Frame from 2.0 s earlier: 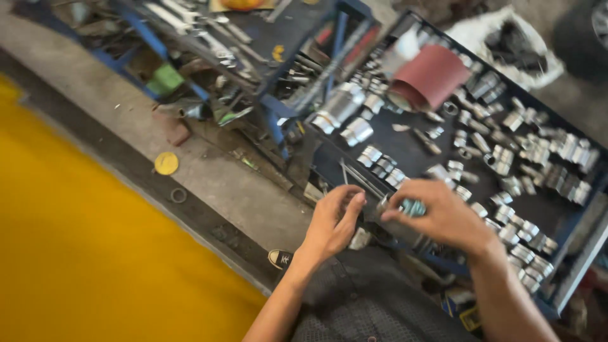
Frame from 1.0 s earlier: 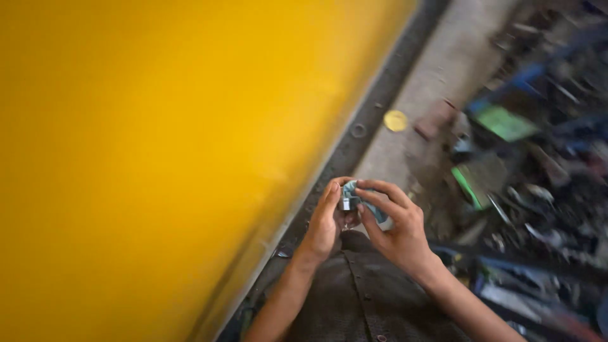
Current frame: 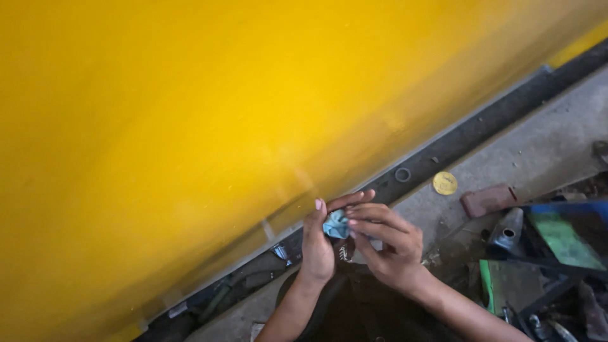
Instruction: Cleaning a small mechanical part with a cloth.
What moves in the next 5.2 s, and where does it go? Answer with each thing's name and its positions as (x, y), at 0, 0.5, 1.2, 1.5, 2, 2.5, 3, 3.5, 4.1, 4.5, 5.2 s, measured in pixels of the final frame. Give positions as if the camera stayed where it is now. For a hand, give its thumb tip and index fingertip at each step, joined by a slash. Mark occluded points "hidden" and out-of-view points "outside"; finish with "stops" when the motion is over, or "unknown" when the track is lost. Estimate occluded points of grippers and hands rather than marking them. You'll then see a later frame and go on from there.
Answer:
small chrome socket: (340, 223) (342, 237) (328, 232) (305, 224) (335, 233) (335, 245) (328, 229) (324, 226) (326, 226) (322, 219) (331, 225)
light blue cloth: (336, 225) (350, 235) (355, 243) (356, 225) (343, 226) (345, 239) (340, 226) (344, 231) (348, 238) (341, 231) (356, 232)
left hand: (314, 200)/(360, 197) (327, 210)/(350, 195) (326, 241)/(327, 218) (301, 227)/(303, 203) (331, 233)/(335, 207) (328, 241)/(331, 220) (323, 230)/(321, 207) (327, 231)/(327, 206) (331, 235)/(328, 209) (325, 229)/(320, 203) (332, 239)/(316, 199)
right hand: (353, 231)/(351, 222) (345, 250)/(344, 232) (343, 249)/(338, 246) (365, 223)/(353, 221) (346, 240)/(339, 217) (344, 248)/(338, 231) (336, 232)/(329, 214) (339, 231)/(333, 215) (337, 228)/(338, 215) (327, 227)/(325, 208) (336, 228)/(339, 210)

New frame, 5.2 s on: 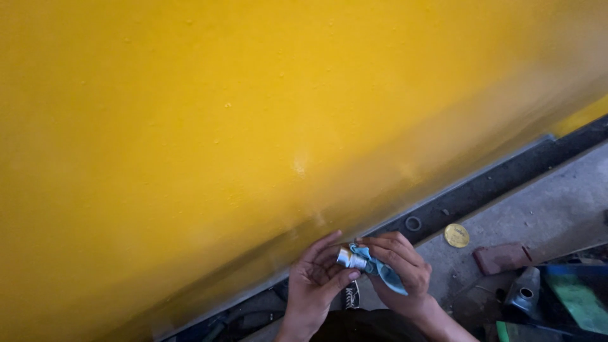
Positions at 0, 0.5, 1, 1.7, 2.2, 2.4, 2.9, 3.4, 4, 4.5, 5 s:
small chrome socket: (351, 259) (354, 258) (347, 260) (343, 260) (338, 267) (321, 252) (325, 253) (314, 257) (321, 247) (325, 268) (322, 270)
light blue cloth: (379, 269) (374, 273) (375, 275) (366, 260) (356, 252) (368, 243) (348, 263) (347, 279) (369, 269) (354, 269) (336, 296)
left hand: (352, 274)/(336, 232) (355, 272)/(345, 243) (348, 271)/(339, 245) (342, 272)/(335, 247) (334, 279)/(332, 259) (321, 265)/(315, 241) (308, 246)/(324, 230) (299, 245)/(311, 234) (311, 245)/(311, 233) (305, 248)/(325, 233) (302, 251)/(323, 240)
right hand: (357, 263)/(363, 246) (363, 267)/(363, 247) (355, 269)/(360, 253) (354, 266)/(352, 250) (349, 264)/(339, 262) (358, 251)/(349, 250) (341, 266)/(332, 239) (341, 277)/(329, 256) (358, 266)/(353, 249) (351, 267)/(346, 256) (336, 299)/(328, 279)

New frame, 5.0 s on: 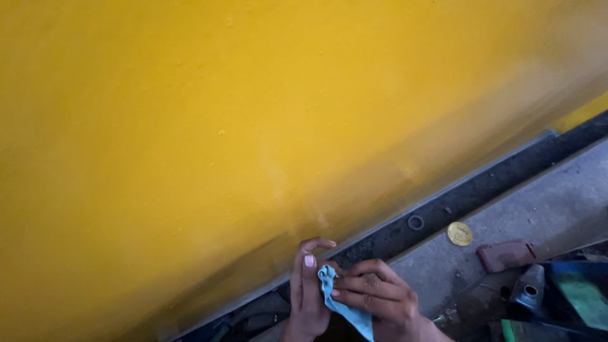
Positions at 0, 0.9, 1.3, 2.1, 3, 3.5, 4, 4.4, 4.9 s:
small chrome socket: (329, 277) (325, 282) (318, 279) (326, 283) (304, 285) (310, 289) (316, 288) (302, 301) (317, 299)
light blue cloth: (344, 305) (353, 295) (372, 298) (344, 289) (343, 269) (325, 297) (342, 292) (355, 254) (351, 282)
left hand: (308, 258)/(330, 246) (307, 253)/(329, 240) (298, 250)/(321, 238) (321, 256)/(336, 244) (278, 265)/(298, 244) (297, 269)/(308, 245) (306, 272)/(313, 245) (289, 316)/(291, 278) (330, 337)/(317, 281)
right hand: (343, 308)/(336, 288) (360, 300)/(347, 276) (366, 302)/(358, 282) (354, 308)/(331, 283) (354, 282)/(345, 272) (335, 303)/(324, 292) (339, 305)/(325, 290) (368, 263)/(355, 245) (352, 294)/(344, 284)

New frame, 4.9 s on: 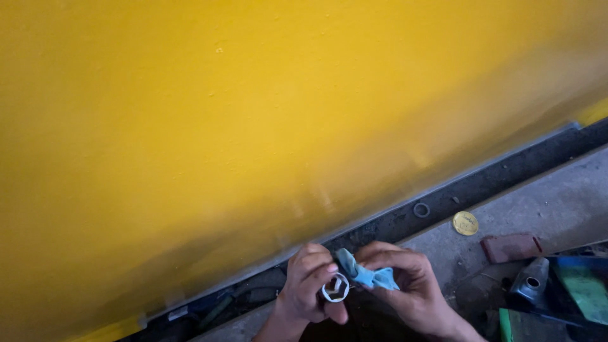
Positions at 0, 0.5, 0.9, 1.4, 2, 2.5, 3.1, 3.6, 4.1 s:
small chrome socket: (333, 287) (349, 281) (332, 272) (329, 263) (334, 245) (362, 258) (338, 254) (342, 252) (342, 264)
light blue cloth: (368, 273) (374, 273) (348, 287) (343, 279) (365, 250) (388, 247) (361, 257) (362, 261) (394, 237)
left hand: (344, 325)/(334, 268) (370, 310)/(340, 268) (336, 276)/(335, 259) (313, 242)/(324, 250) (347, 256)/(324, 230) (372, 267)/(349, 225) (346, 253)/(345, 229) (346, 260)/(346, 236) (353, 270)/(339, 247)
right hand: (367, 284)/(360, 274) (375, 287)/(372, 268) (356, 300)/(335, 276) (355, 292)/(332, 267) (364, 262)/(357, 240) (379, 253)/(384, 239) (370, 266)/(360, 249) (375, 274)/(360, 254) (394, 250)/(394, 227)

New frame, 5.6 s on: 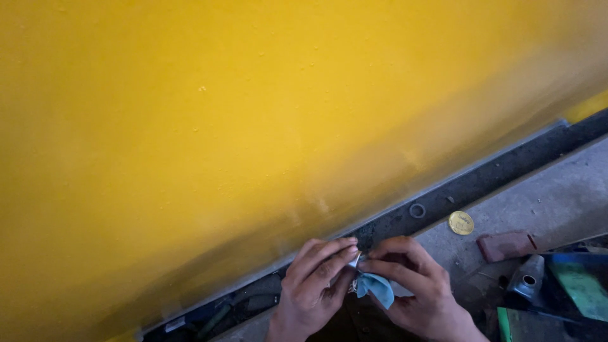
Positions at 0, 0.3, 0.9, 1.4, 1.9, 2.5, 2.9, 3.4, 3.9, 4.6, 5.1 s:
small chrome socket: (352, 260) (360, 262) (355, 263) (362, 279) (332, 242) (338, 247) (338, 249) (342, 250) (349, 256) (333, 250) (338, 249)
light blue cloth: (374, 287) (382, 272) (372, 256) (404, 232) (347, 275) (355, 276) (358, 264) (359, 270) (368, 268) (360, 243) (349, 276)
left hand: (355, 267)/(356, 248) (361, 273)/(361, 249) (358, 277)/(364, 252) (370, 301)/(367, 260) (324, 244)/(334, 231) (321, 245)/(340, 237) (326, 248)/(334, 238) (335, 254)/(335, 243) (349, 265)/(335, 245) (320, 247)/(336, 232) (336, 253)/(345, 232)
right hand: (372, 282)/(369, 262) (383, 276)/(378, 256) (377, 267)/(376, 257) (409, 241)/(417, 230) (359, 289)/(362, 278) (361, 275)/(365, 267) (365, 268)/(355, 253) (361, 272)/(362, 254) (368, 267)/(371, 255) (373, 259)/(374, 249) (365, 278)/(359, 271)

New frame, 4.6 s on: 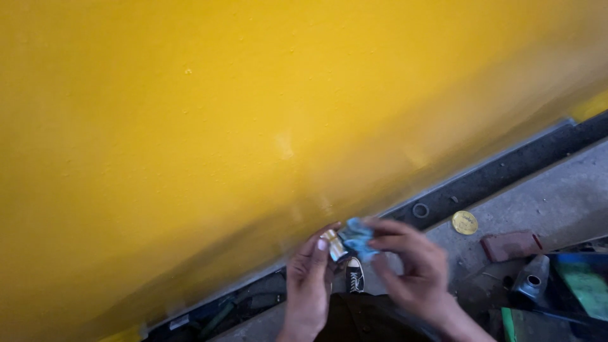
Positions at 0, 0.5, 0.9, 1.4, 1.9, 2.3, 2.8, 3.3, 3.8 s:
small chrome socket: (333, 245) (338, 244) (340, 246) (342, 248) (336, 255) (374, 263) (460, 298) outside outside
light blue cloth: (359, 238) (348, 270) (372, 250) (363, 256) (355, 268) (391, 280) (461, 309) outside outside
left hand: (320, 242)/(337, 228) (337, 249)/(346, 228) (343, 256)/(329, 236) (348, 262)/(334, 243) (339, 267)/(331, 245) (371, 266)/(372, 250) (458, 312)/(461, 282) outside outside
right hand: (372, 254)/(373, 244) (364, 272)/(358, 265) (380, 258)/(376, 244) (372, 255)/(363, 244) (359, 280)/(354, 268) (387, 289)/(398, 281) (447, 322)/(454, 296) outside outside

